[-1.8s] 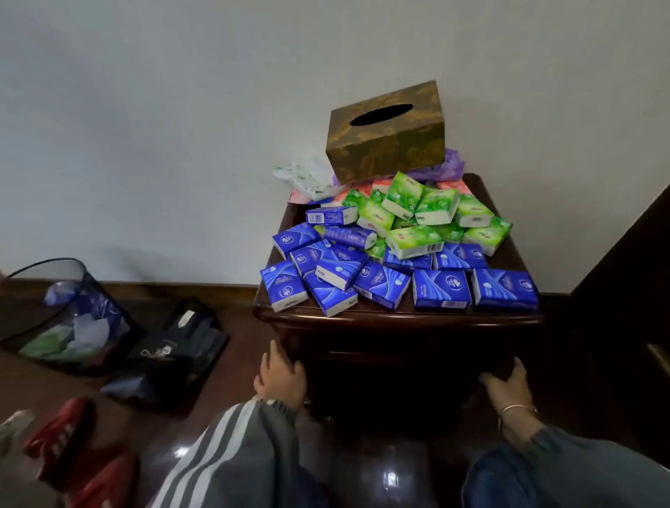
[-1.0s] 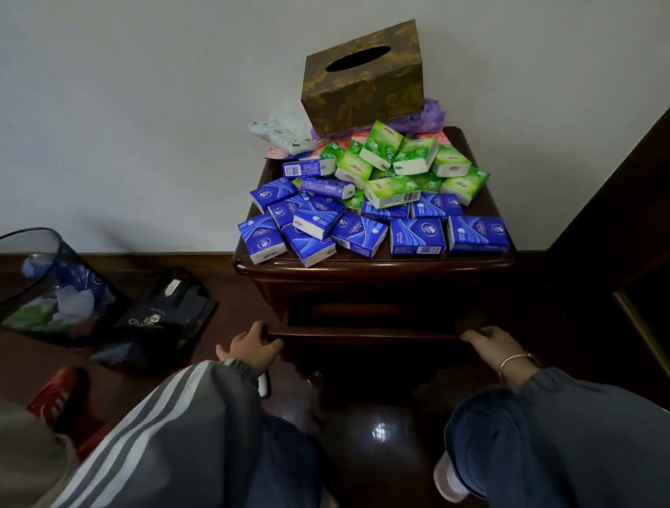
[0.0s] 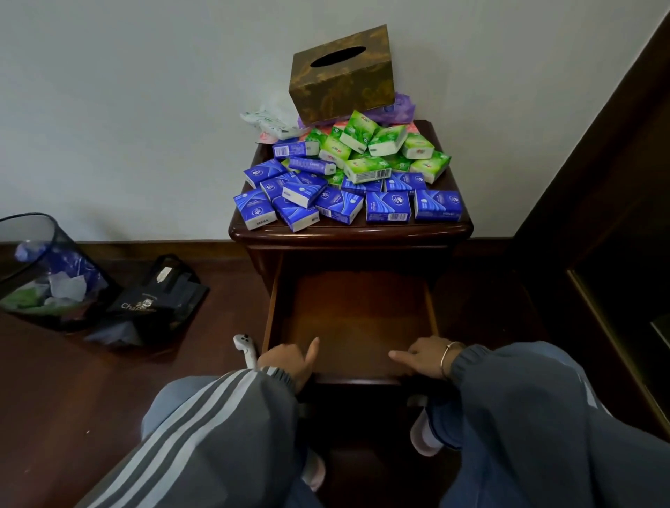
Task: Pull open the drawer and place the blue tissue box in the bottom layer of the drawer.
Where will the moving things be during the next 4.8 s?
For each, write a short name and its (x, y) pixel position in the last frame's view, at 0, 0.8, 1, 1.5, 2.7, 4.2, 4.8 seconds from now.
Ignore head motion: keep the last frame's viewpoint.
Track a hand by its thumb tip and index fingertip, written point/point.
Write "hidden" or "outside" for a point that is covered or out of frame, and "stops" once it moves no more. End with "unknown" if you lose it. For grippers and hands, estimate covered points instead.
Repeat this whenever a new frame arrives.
blue tissue pack: (254, 208) (254, 208) (254, 208) (253, 204) (275, 225) (261, 278) (250, 293)
blue tissue pack: (296, 214) (296, 214) (296, 214) (296, 214) (281, 200) (272, 259) (261, 275)
blue tissue pack: (305, 190) (305, 190) (305, 190) (296, 192) (300, 189) (340, 197) (337, 203)
blue tissue pack: (339, 204) (339, 204) (339, 204) (339, 204) (339, 204) (339, 204) (341, 223)
left hand: (315, 338)/(295, 374) (266, 252)/(258, 247) (260, 207)/(237, 188) (265, 202)/(237, 207) (266, 206)/(268, 200) (253, 244)/(271, 255) (239, 261)/(259, 272)
right hand: (386, 350)/(421, 370) (406, 251)/(403, 236) (367, 222)/(368, 188) (282, 234)/(295, 179) (297, 212)/(293, 174) (334, 210)/(348, 203) (331, 231)/(355, 192)

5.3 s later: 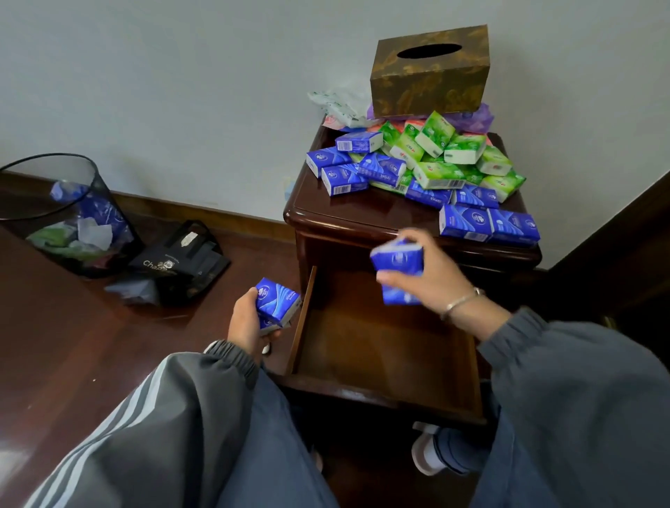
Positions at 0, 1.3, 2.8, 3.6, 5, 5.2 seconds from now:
blue tissue pack: (267, 318) (268, 314) (341, 343) hidden hidden hidden
blue tissue pack: (277, 301) (281, 300) (355, 332) (337, 366) hidden (336, 368)
blue tissue pack: (398, 259) (312, 360) stops
blue tissue pack: (514, 227) (514, 227) (514, 227) (514, 227) (503, 234) (509, 240)
left hand: (259, 289)/(272, 300) (266, 278)/(274, 289) (338, 298)/(343, 306) (298, 337)/(301, 344) (468, 236)/(459, 216) (465, 243)/(454, 217)
right hand: (375, 277)/(395, 240) (320, 329)/(330, 323) (359, 333)/(363, 326) (343, 370)/(348, 369) (507, 249)/(515, 219) (504, 258)/(519, 224)

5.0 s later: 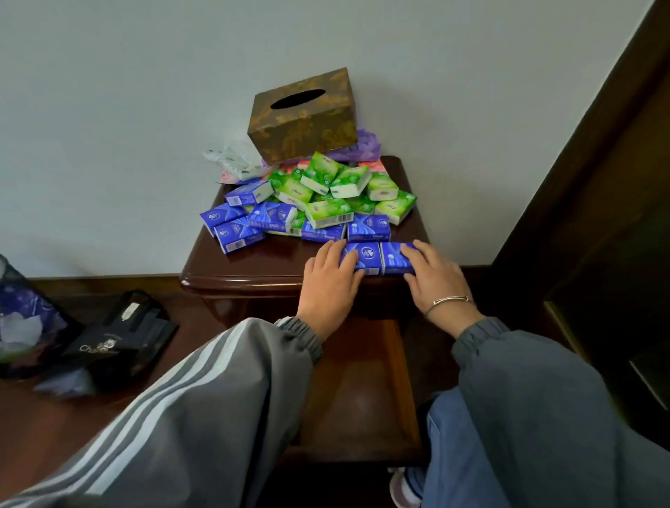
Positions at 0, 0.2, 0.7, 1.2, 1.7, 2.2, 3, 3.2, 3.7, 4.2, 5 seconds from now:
blue tissue pack: (363, 257) (361, 261) (322, 253) (298, 301) (299, 271) (299, 270) (298, 270) (299, 271) hidden hidden hidden
blue tissue pack: (399, 257) (404, 262) (367, 251) (307, 279) (277, 258) (276, 258) (275, 259) (275, 259) (273, 261) (222, 375) (220, 387)
green tissue pack: (350, 181) (350, 181) (350, 181) (350, 181) (347, 182) (350, 179) (331, 223) (330, 226) (326, 221) (317, 379) (334, 419)
green tissue pack: (329, 213) (329, 213) (329, 213) (329, 213) (329, 213) (329, 213) (329, 213) (329, 213) (338, 237) (307, 385) (316, 419)
left hand: (361, 268)/(352, 249) (360, 275)/(346, 252) (329, 242)/(323, 254) (305, 255)/(326, 271) (284, 246)/(290, 253) (280, 244)/(288, 253) (279, 244)/(287, 254) (280, 245)/(287, 255) (280, 249)/(282, 256) (228, 363)/(230, 368) (229, 372)/(223, 378)
right hand: (404, 272)/(406, 240) (402, 281)/(409, 246) (351, 265)/(372, 240) (321, 298)/(291, 228) (339, 178)/(364, 171) (345, 177)/(356, 178) (322, 223)/(320, 203) (323, 226)/(324, 206) (328, 228)/(333, 206) (318, 380)/(325, 370) (332, 414)/(344, 400)

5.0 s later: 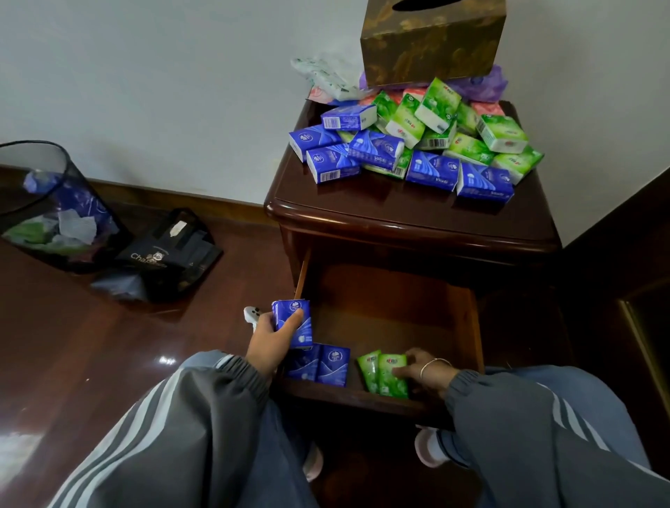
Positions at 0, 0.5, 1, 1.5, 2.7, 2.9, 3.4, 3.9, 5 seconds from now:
blue tissue pack: (292, 323) (293, 323) (296, 325) (330, 328) (390, 375) stops
blue tissue pack: (376, 149) (376, 149) (376, 149) (376, 149) (376, 149) (376, 149) (376, 149) (386, 150) (399, 202)
blue tissue pack: (485, 182) (485, 182) (485, 182) (485, 182) (485, 182) (485, 182) (485, 182) (485, 188) (487, 202)
green tissue pack: (394, 375) (367, 362) (361, 370) stops
green tissue pack: (370, 370) (354, 373) hidden hidden hidden hidden hidden hidden hidden
left hand: (302, 310)/(290, 313) (301, 309)/(291, 314) (305, 310)/(296, 316) (335, 310)/(333, 318) (305, 331)/(297, 336) (306, 329)/(298, 334) (293, 220)/(284, 199) (377, 176)/(379, 134) (404, 203)/(392, 199)
right hand: (391, 369)/(401, 358) (372, 361)/(381, 342) (361, 360)/(364, 358) (338, 333)/(337, 326) (395, 383)/(394, 373) (392, 379)/(395, 368) (497, 218)/(506, 190) (475, 216)/(494, 185) (490, 224)/(512, 175)

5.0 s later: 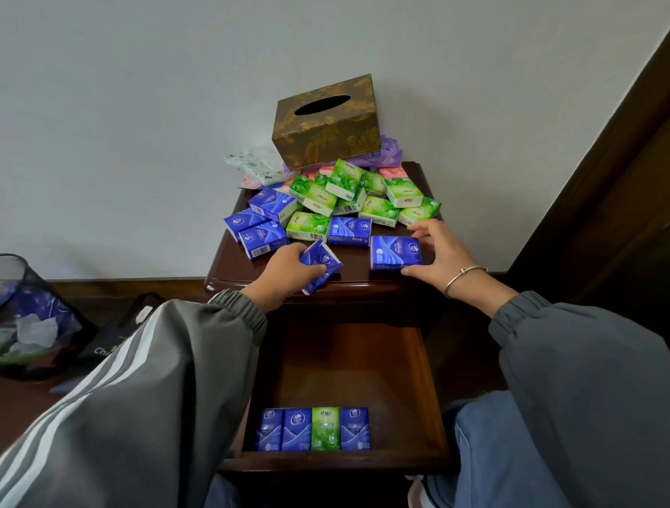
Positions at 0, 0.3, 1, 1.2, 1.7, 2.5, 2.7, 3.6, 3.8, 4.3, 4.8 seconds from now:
blue tissue pack: (320, 265) (307, 275) (205, 249) (206, 250) (206, 250) (205, 250) (204, 250) (297, 405) (265, 400) (273, 400) (302, 393)
blue tissue pack: (396, 252) (334, 271) (210, 268) (213, 271) (211, 271) (211, 271) (210, 271) (281, 389) (280, 394) (286, 395) (316, 402)
blue tissue pack: (273, 204) (273, 204) (265, 201) (267, 198) (260, 234) (260, 243) (263, 243) (391, 389) (388, 415) (387, 422) (385, 426)
blue tissue pack: (263, 239) (263, 239) (263, 239) (263, 239) (263, 239) (270, 257) (277, 259) (398, 417) hidden hidden hidden
left hand: (325, 265)/(314, 264) (312, 244)/(333, 259) (208, 254)/(221, 253) (209, 257)/(223, 255) (208, 256)/(222, 256) (210, 256)/(219, 257) (210, 256)/(220, 258) (288, 387)/(284, 394) (285, 395)/(284, 398) (290, 393)/(293, 396) (318, 401)/(316, 395)
right hand: (399, 271)/(408, 229) (343, 282)/(329, 226) (267, 214)/(273, 185) (274, 208)/(269, 176) (278, 254)/(251, 225) (259, 263)/(258, 235) (260, 266)/(267, 233) (381, 389)/(383, 387) (377, 414)/(389, 406) (384, 417)/(393, 404) (350, 377)/(352, 369)

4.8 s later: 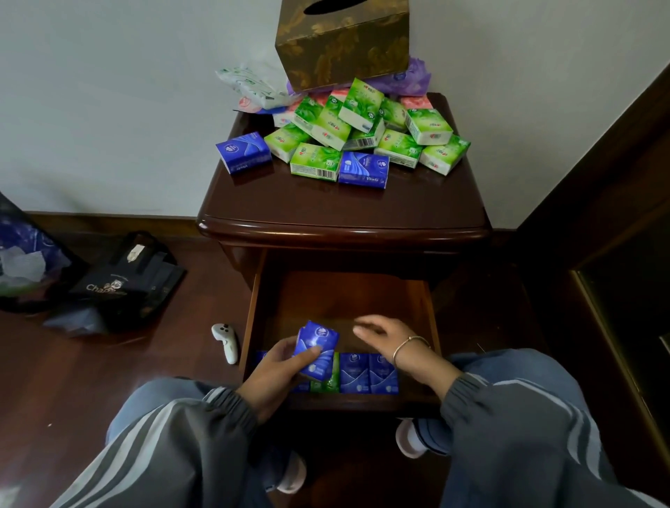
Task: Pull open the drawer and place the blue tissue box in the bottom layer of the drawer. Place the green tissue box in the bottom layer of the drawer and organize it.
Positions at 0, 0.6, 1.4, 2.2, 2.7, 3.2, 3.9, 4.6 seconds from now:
blue tissue pack: (317, 350) (381, 346) (410, 373) stops
green tissue pack: (361, 105) (361, 105) (361, 105) (361, 105) (361, 105) (365, 100) (358, 78) (267, 177)
green tissue pack: (331, 129) (331, 129) (331, 129) (331, 129) (331, 129) (347, 118) (368, 104) (283, 215)
left hand: (320, 349)/(317, 343) (364, 354)/(353, 338) (267, 342)/(248, 327) (261, 342)/(257, 337) (263, 189)/(261, 162) (373, 91)/(332, 90) (370, 93)/(347, 74) (281, 172)/(277, 173)
right hand: (354, 326)/(355, 319) (377, 340)/(371, 323) (412, 361)/(398, 348) (402, 319)/(384, 302) (435, 172)/(457, 133) (412, 172)/(443, 126) (413, 171)/(441, 127) (421, 151)/(444, 135)

